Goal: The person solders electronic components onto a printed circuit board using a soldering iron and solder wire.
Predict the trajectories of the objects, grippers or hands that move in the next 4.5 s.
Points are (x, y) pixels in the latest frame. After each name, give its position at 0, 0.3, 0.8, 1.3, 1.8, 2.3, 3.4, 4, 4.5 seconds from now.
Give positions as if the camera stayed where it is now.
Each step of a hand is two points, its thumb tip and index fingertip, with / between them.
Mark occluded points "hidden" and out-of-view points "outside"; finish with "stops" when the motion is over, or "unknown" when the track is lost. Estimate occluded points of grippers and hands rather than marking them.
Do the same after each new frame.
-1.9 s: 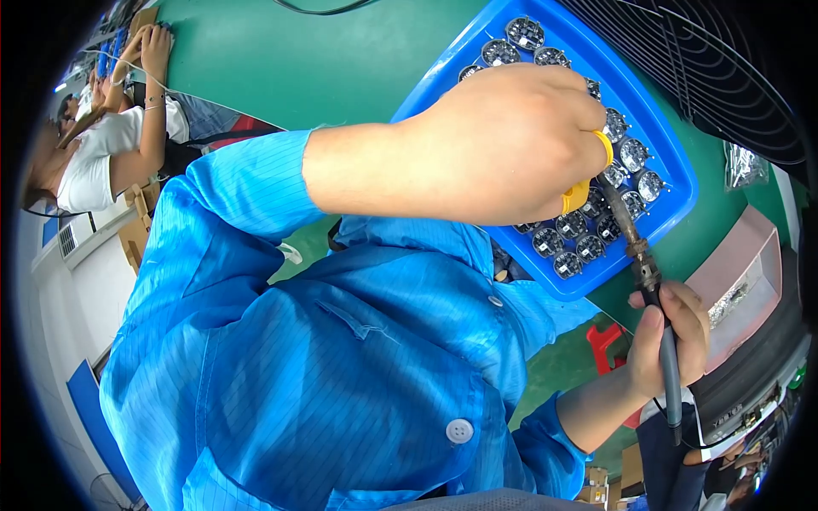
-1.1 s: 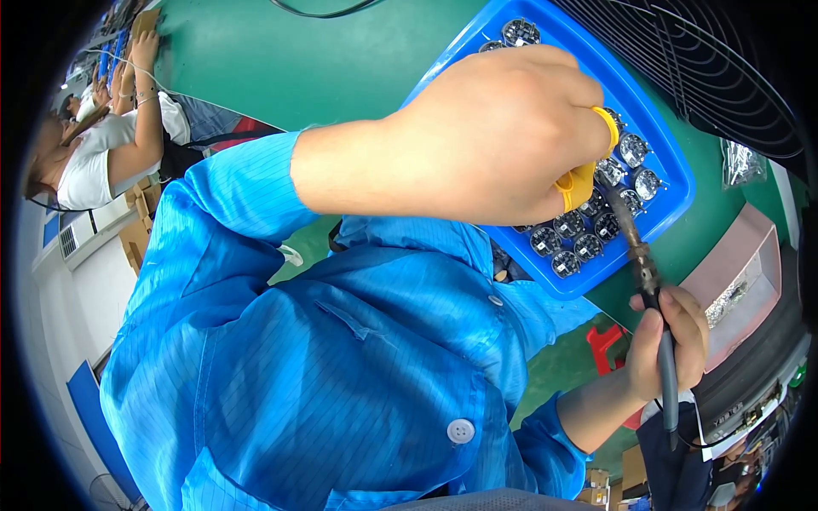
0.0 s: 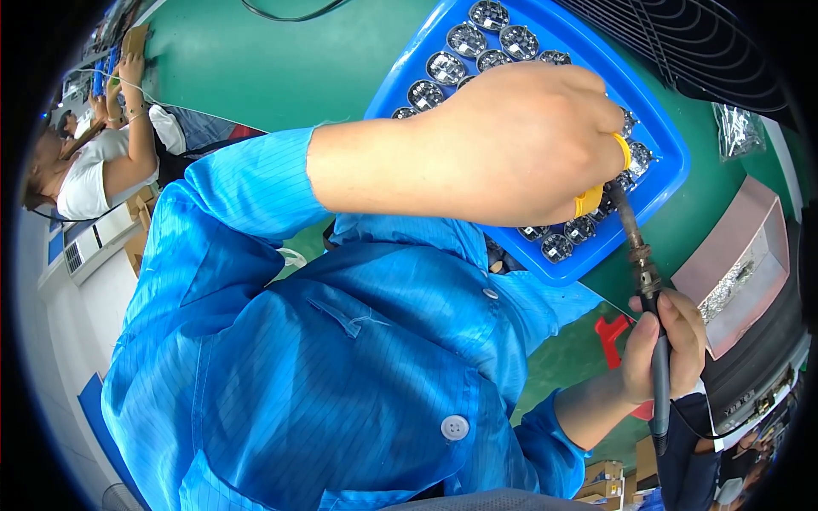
soldering iron: (648, 289) (652, 285) (648, 285) (657, 331) (634, 303) (637, 297) (620, 282) (625, 288) (623, 267)
left hand: (574, 182)/(584, 167) (571, 183)/(579, 167) (577, 179)/(578, 162) (553, 182)/(565, 165) (542, 195)/(546, 189) (538, 199)/(554, 191) (523, 174)/(519, 166) (501, 168)/(509, 153) (507, 154)/(519, 141)
right hand: (645, 311)/(666, 294) (646, 311)/(667, 292) (645, 308)/(667, 291) (650, 363)/(674, 339) (629, 326)/(649, 312) (631, 324)/(655, 308) (616, 305)/(640, 289) (616, 311)/(641, 294) (618, 295)/(644, 277)

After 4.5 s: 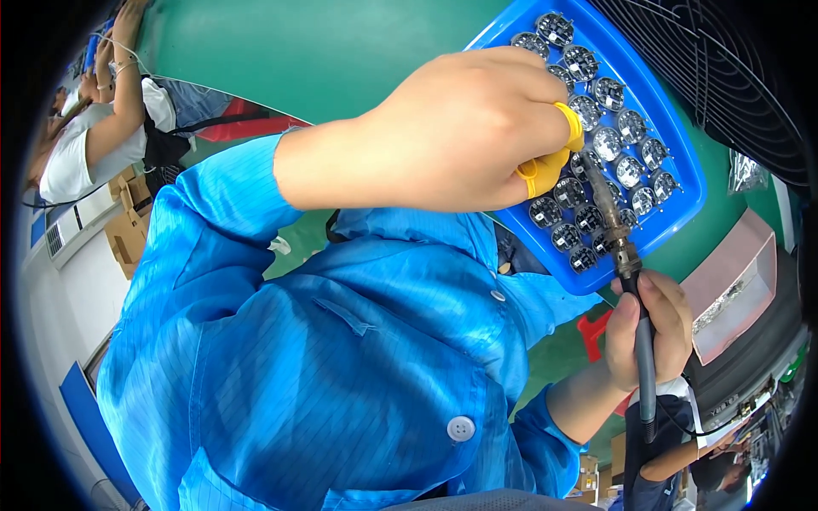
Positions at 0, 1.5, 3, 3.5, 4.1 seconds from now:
soldering iron: (628, 267) (617, 237) (601, 219) (595, 222) (598, 230)
left hand: (531, 154)/(545, 143) (504, 117)/(507, 99) (468, 101)/(465, 85) (480, 108)/(480, 93) (475, 108)/(472, 87)
right hand: (622, 292)/(646, 277) (607, 265)/(634, 249) (591, 251)/(620, 233) (589, 251)/(618, 231) (593, 258)/(622, 240)

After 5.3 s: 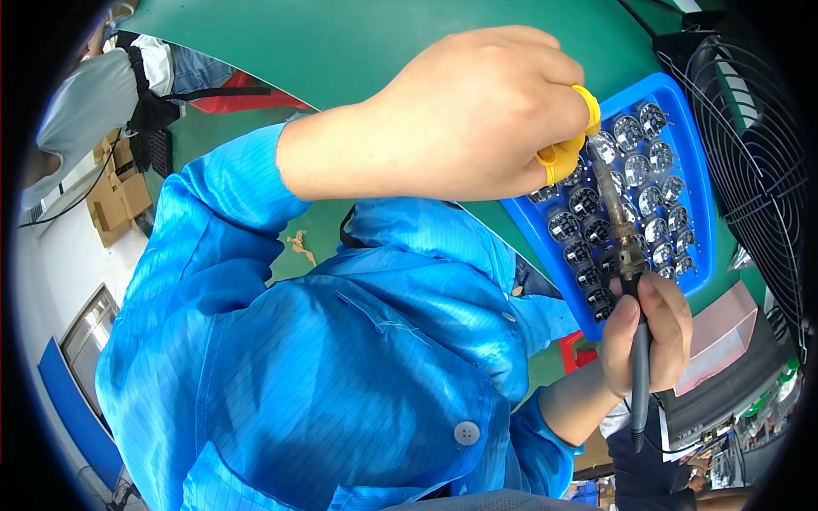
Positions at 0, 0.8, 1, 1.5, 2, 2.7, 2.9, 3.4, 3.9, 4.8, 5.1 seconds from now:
soldering iron: (630, 266) (670, 396) (653, 421) (665, 384) (615, 312) (610, 283) (608, 284) (608, 282) (624, 310) (634, 318) (638, 327)
solder wire: hidden (505, 203) (523, 212) (544, 163) (557, 158) hidden hidden hidden hidden hidden hidden
blue tray of round circuit boards: (613, 199) (622, 208) (636, 214) (640, 202) stops
left hand: (541, 148)/(558, 127) (493, 222)/(523, 198) (514, 229)/(543, 204) (535, 176)/(556, 155) (543, 160)/(577, 151) (560, 170)/(577, 161) (559, 174)/(571, 163) (555, 173)/(565, 164) (569, 202)/(590, 196) (563, 197)/(584, 192) (584, 227)/(597, 221)
right hand: (624, 290)/(648, 275) (656, 415)/(667, 406) (640, 432)/(648, 426) (647, 409)/(665, 399) (602, 337)/(628, 325) (599, 308)/(623, 301) (598, 310)/(622, 302) (598, 312)/(622, 302) (615, 330)/(636, 322) (627, 346)/(648, 332) (634, 350)/(652, 338)

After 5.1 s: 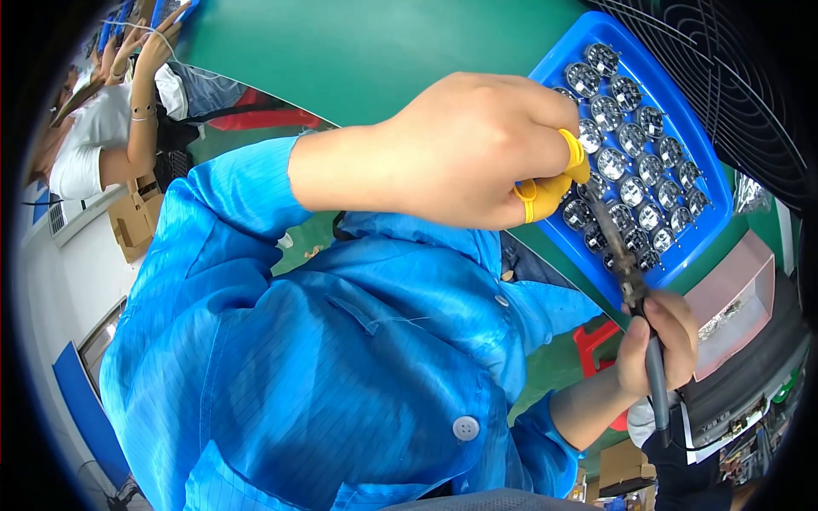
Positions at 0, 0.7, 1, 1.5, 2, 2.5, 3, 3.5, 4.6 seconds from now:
soldering iron: (635, 294) (631, 287) (634, 294) (643, 309) (634, 309) (637, 305) (649, 344) (645, 325) (656, 350)
left hand: (548, 180)/(555, 167) (544, 183)/(544, 176) (545, 180)/(552, 174) (584, 203)/(584, 197) (577, 205)/(578, 201) (573, 201)/(575, 200) (588, 233)/(602, 227) (595, 226)/(593, 222) (603, 249)/(617, 246)
right hand: (632, 320)/(654, 306) (626, 309)/(650, 295) (627, 320)/(653, 306) (637, 331)/(654, 320) (633, 332)/(649, 320) (630, 329)/(649, 318) (647, 366)/(662, 351) (640, 346)/(656, 334) (654, 372)/(667, 359)

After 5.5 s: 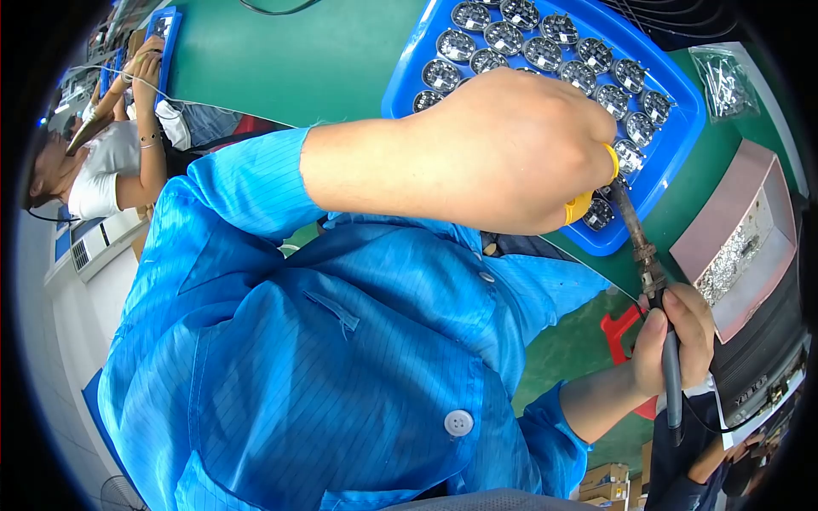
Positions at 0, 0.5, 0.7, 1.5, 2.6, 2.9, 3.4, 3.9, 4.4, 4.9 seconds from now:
soldering iron: (654, 285) (711, 361) (705, 354) (626, 309) (636, 312) (639, 307) (618, 292) stops
solder wire: hidden (547, 138) (541, 166) hidden hidden hidden hidden hidden hidden hidden
left hand: (564, 184)/(573, 171) (535, 147)/(551, 126) (530, 167)/(556, 153) (550, 199)/(556, 190) (537, 208)/(541, 199) (534, 201)/(545, 189) (518, 174)/(539, 161) (517, 178)/(521, 168) (517, 185)/(524, 172) (519, 185)/(526, 173)
right hand: (652, 312)/(670, 295) (697, 403)/(711, 385) (699, 388)/(706, 372) (618, 331)/(642, 322) (632, 329)/(651, 321) (636, 330)/(653, 319) (612, 319)/(636, 307) (617, 309)/(640, 299) stops

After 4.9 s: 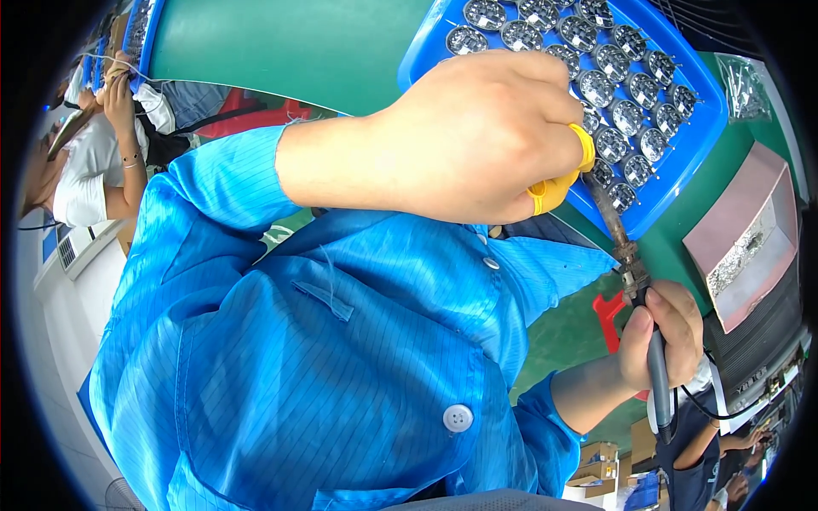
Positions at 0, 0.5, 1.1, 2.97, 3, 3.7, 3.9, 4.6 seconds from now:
soldering iron: (638, 284) (645, 293) (663, 326) (607, 268) (606, 269) (615, 282) (598, 264) (595, 246)
left hand: (539, 170)/(548, 158) (542, 168)/(545, 158) (550, 173)/(550, 164) (516, 153)/(511, 140) (516, 154)/(511, 142) (490, 155)/(486, 144) (477, 133)/(464, 121) (492, 126)/(470, 116)
right hand: (633, 304)/(655, 291) (640, 313)/(660, 301) (661, 369)/(683, 339) (600, 292)/(623, 281) (600, 293)/(623, 281) (604, 306)/(630, 290) (588, 293)/(619, 275) (588, 271)/(615, 255)

